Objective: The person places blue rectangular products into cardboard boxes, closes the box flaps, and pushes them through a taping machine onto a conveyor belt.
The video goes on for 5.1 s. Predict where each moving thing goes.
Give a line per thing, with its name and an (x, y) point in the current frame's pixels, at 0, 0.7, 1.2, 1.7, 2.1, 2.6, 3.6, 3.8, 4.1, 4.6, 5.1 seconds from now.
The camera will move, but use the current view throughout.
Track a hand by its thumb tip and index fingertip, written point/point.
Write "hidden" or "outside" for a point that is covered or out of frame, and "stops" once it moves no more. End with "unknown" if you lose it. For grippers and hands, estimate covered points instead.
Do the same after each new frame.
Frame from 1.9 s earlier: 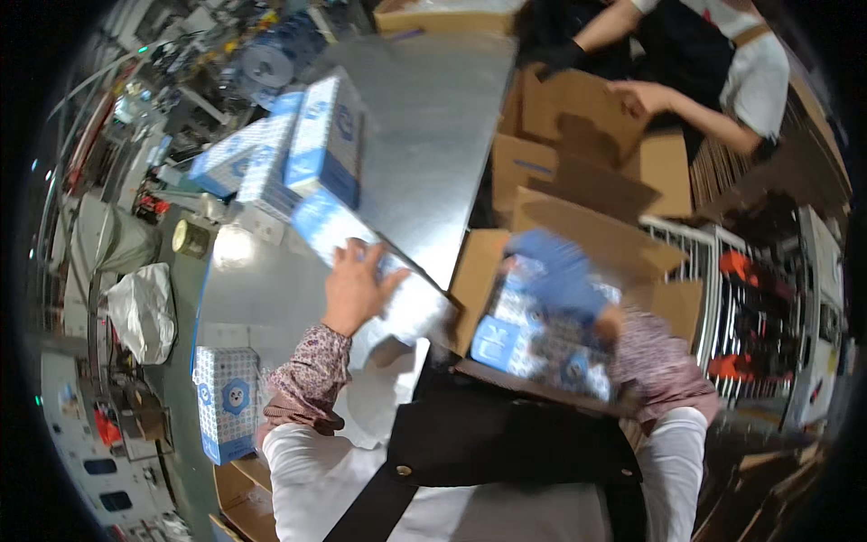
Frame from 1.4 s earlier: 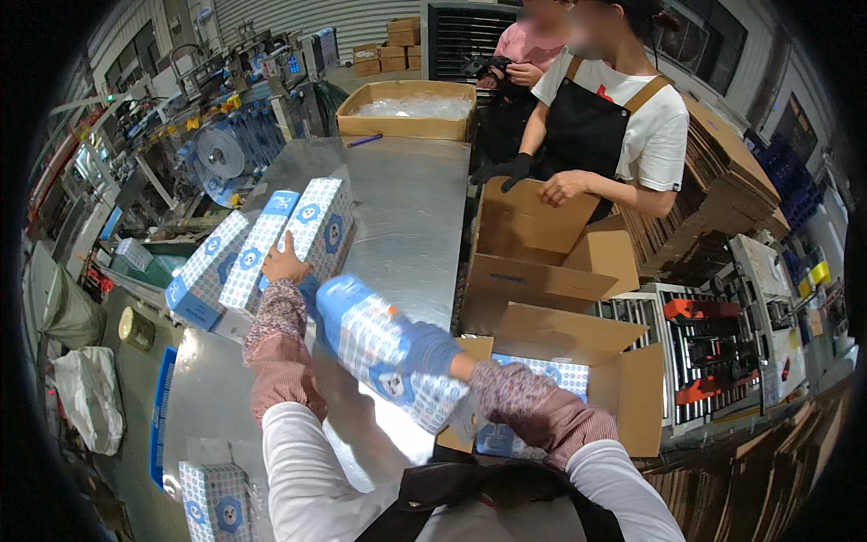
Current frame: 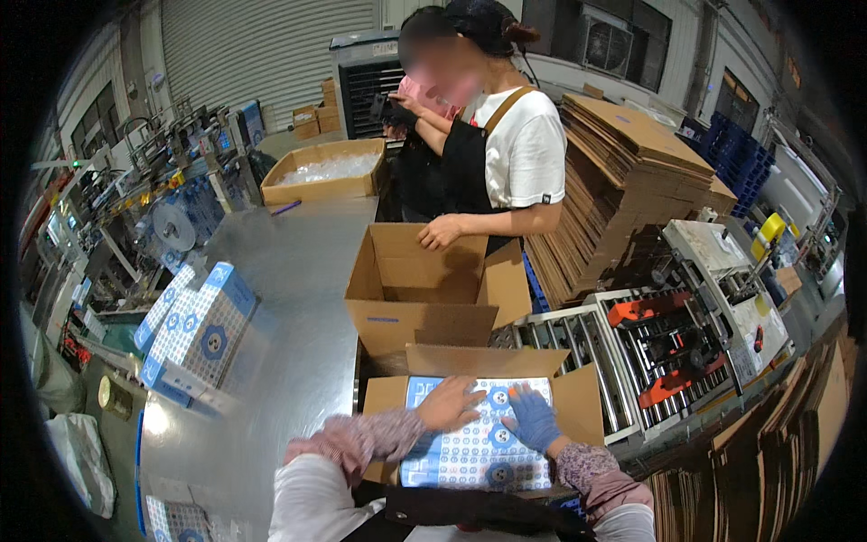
brown cardboard box: (481, 420) (485, 425) (541, 404) (539, 405) (585, 379) (663, 314) (743, 375) (743, 375) (743, 375) hidden hidden
brown cardboard box: hidden hidden hidden hidden hidden hidden hidden (802, 448) (725, 490) (509, 441) (513, 407)
blue and white tissue pack: (477, 396) (459, 393) (459, 393) hidden hidden hidden hidden hidden hidden hidden hidden
left hand: (473, 414)/(487, 385) (357, 420)/(350, 430) (494, 432)/(483, 383) (467, 397)/(458, 380) (486, 406)/(478, 398) (608, 327)/(595, 319) (490, 467)/(490, 466) (505, 462)/(507, 459) (501, 451)/(506, 415) (401, 395)/(390, 389) (376, 439)/(336, 379)
right hand: (505, 420)/(512, 393) (586, 400)/(595, 404) (561, 390)/(565, 392) (584, 405)/(589, 392) (594, 371)/(594, 377) (653, 316)/(652, 306) (799, 459)/(812, 441) (730, 477)/(747, 457) (731, 503)/(764, 461) (609, 437)/(595, 427) (610, 377)/(600, 343)

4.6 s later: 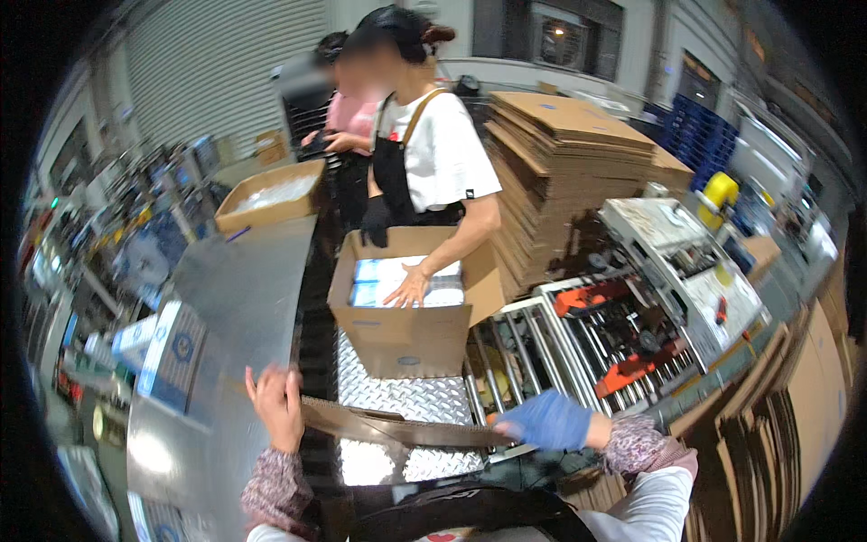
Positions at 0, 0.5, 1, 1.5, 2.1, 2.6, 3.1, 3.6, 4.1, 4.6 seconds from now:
brown cardboard box: (393, 427) (387, 393) (365, 394) (407, 407) (404, 404) (423, 425) (419, 425) (395, 419) (407, 406) (398, 399)
left hand: (298, 381)/(292, 377) (277, 417)/(248, 367) (364, 467)/(361, 438) (326, 368)/(322, 357) (477, 434)/(482, 433) (319, 411)/(305, 391) (345, 370)/(340, 380) (328, 442)/(312, 417) outside outside
right hand: (503, 429)/(496, 418) (503, 365)/(482, 329) (382, 384)/(374, 368) (461, 393)/(454, 378) (520, 404)/(528, 406) (548, 402)/(542, 398) (530, 398)/(529, 384) (501, 397)/(502, 383) (492, 389)/(506, 375) (481, 375)/(482, 366)

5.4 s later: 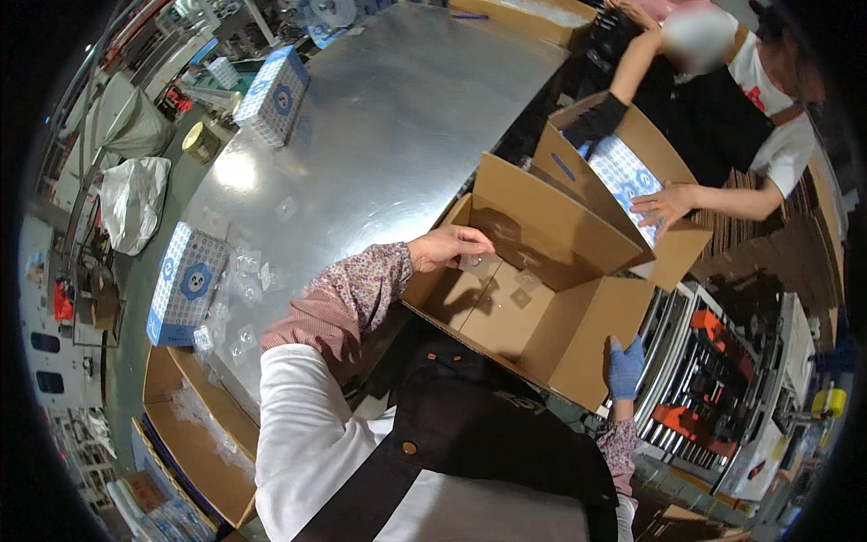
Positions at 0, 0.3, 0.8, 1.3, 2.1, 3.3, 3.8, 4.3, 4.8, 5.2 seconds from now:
pair of blue and white tissue packs: hidden (293, 89) (293, 89) (293, 89) (293, 97) (531, 300) (487, 308) stops
blue and white tissue pack: hidden hidden hidden hidden (342, 85) (342, 85) (342, 85) (331, 107) (456, 150) (521, 267)
small clear plastic hooks: (475, 260) (467, 252) (525, 290) (525, 290) hidden hidden hidden hidden hidden hidden
left hand: (486, 247)/(489, 252) (468, 239)/(472, 241) (342, 185)/(331, 167) (250, 237)/(240, 230) (284, 132)/(266, 107) (522, 289)/(535, 283) (480, 276)/(477, 267) (347, 156)/(342, 127) (399, 184)/(401, 111) (498, 278)/(528, 266)
right hand: (615, 339)/(622, 326) (614, 337)/(623, 328) (617, 339)/(625, 330) (619, 333)/(631, 326) (386, 159)/(402, 147) (496, 315)/(478, 307) (526, 316)/(512, 299) (503, 315)/(501, 289) (493, 326)/(492, 291) (498, 313)/(496, 312)

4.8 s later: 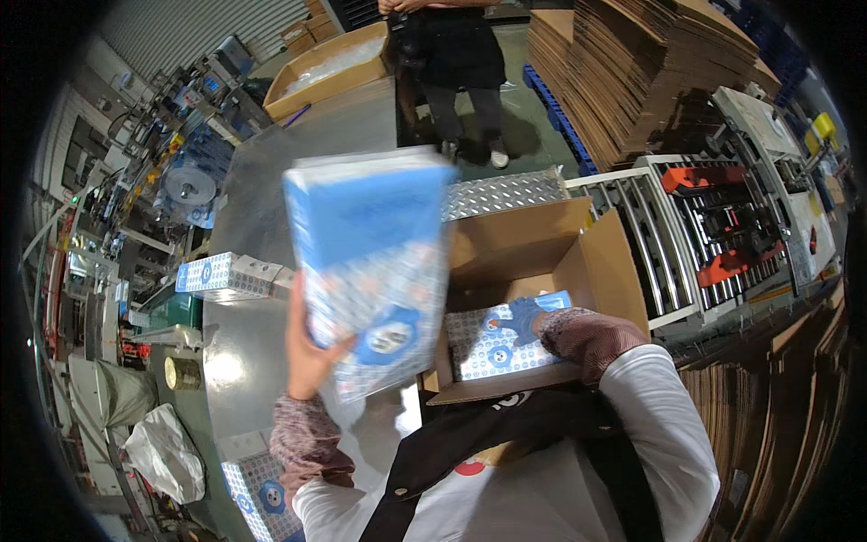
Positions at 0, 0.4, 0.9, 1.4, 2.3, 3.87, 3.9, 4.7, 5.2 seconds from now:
blue and white tissue pack: (370, 271) (500, 285) (504, 281) (504, 281) (504, 281) (504, 281) (504, 281) (504, 281) hidden
blue and white tissue pack: (228, 275) (228, 275) (228, 275) (244, 274) (360, 291) (518, 308) (517, 309) (512, 307) (512, 319)
blue and white tissue pack: hidden hidden (150, 308) (150, 308) (303, 318) (514, 352) stops
blue and white tissue pack: hidden hidden hidden hidden (222, 286) (222, 286) (222, 286) (290, 337) (552, 247)
left hand: (353, 332)/(304, 274) (491, 309)/(504, 280) (409, 237)/(399, 227) (317, 278)/(298, 267) (352, 372)/(334, 346) (343, 252)/(329, 242) (312, 243)/(296, 232) (288, 340)/(248, 311) (511, 279)/(543, 217)
right hand: (519, 345)/(495, 321) (514, 334)/(512, 334) (557, 308)/(546, 287) (415, 270)/(407, 253) (371, 327)/(357, 297) (528, 314)/(523, 280) (527, 314)/(522, 280) (523, 314)/(519, 282) (525, 320)/(515, 295)

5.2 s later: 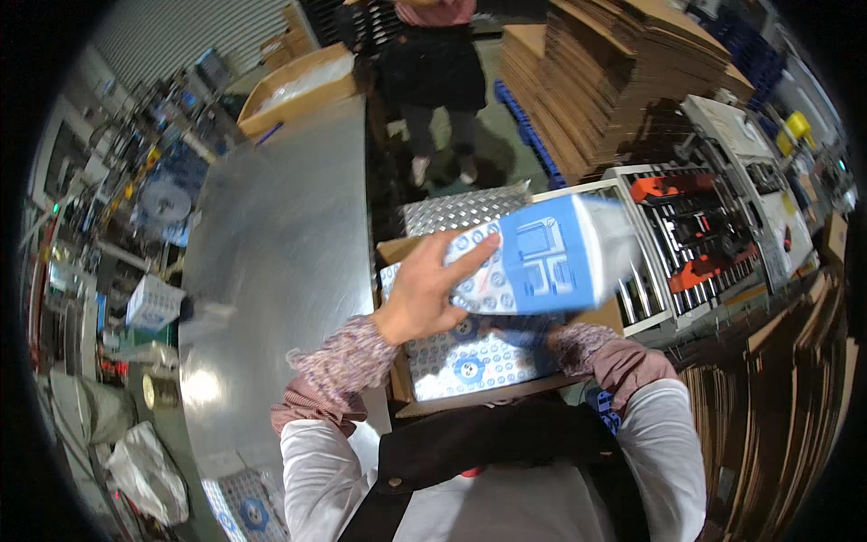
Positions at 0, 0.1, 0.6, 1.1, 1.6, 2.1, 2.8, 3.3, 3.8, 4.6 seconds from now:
brown cardboard box: (494, 325) (494, 325) (497, 313) (566, 294) (578, 269) (598, 284) (582, 298) (592, 292) (594, 291) (599, 283)
blue and white tissue pack: (481, 335) (472, 325) (491, 311) (491, 311) hidden hidden hidden hidden hidden hidden
blue and white tissue pack: (508, 264) (459, 269) (471, 280) (471, 280) hidden hidden hidden hidden hidden hidden
left hand: (470, 297)/(496, 236) (450, 290)/(477, 253) (418, 333)/(402, 305) (419, 303)/(416, 312) (534, 313)/(525, 258) (520, 290)/(501, 268) (576, 267)/(568, 239) (573, 267)/(568, 243) (571, 278)/(574, 254) (518, 296)/(495, 285)
right hand: (491, 335)/(481, 311) (486, 335)/(468, 322) (593, 302)/(597, 296) (654, 273)/(656, 275) (576, 266)/(588, 271) (601, 283)/(601, 268) (631, 207)/(642, 181) (600, 177)/(598, 165) (633, 273)/(624, 261) (630, 290)/(640, 284)

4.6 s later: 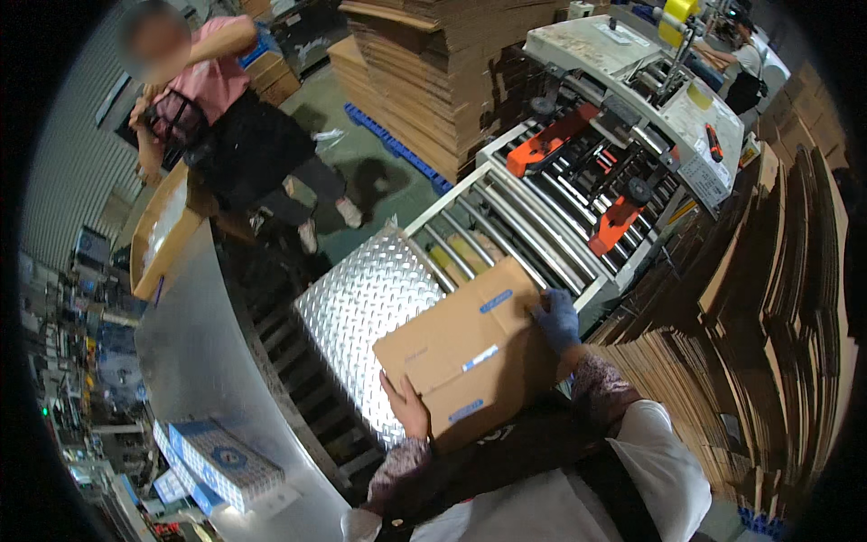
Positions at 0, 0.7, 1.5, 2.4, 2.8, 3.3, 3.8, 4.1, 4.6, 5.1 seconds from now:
brown cardboard box: (467, 355) (552, 184) (643, 208) hidden hidden hidden hidden hidden hidden hidden
brown cardboard box: hidden hidden (845, 335) (405, 386) (398, 418) (350, 456) (363, 418) (363, 431) (438, 326) (408, 404)
left hand: (405, 379)/(384, 372) (490, 213)/(469, 202) (413, 402)/(408, 392) (270, 422)/(245, 420) (247, 400)/(212, 402) (273, 488)/(225, 457) (413, 523)/(390, 484) (379, 442)/(361, 422) (375, 407)/(381, 408) (313, 440)/(280, 431)
right hand: (531, 308)/(542, 296) (571, 146)/(564, 133) (824, 323)/(843, 319) (660, 266)/(644, 265) (469, 380)/(448, 359) (463, 368)/(405, 346) (377, 405)/(365, 391) (316, 360)/(333, 328) (522, 250)/(528, 248) (475, 297)/(469, 308)

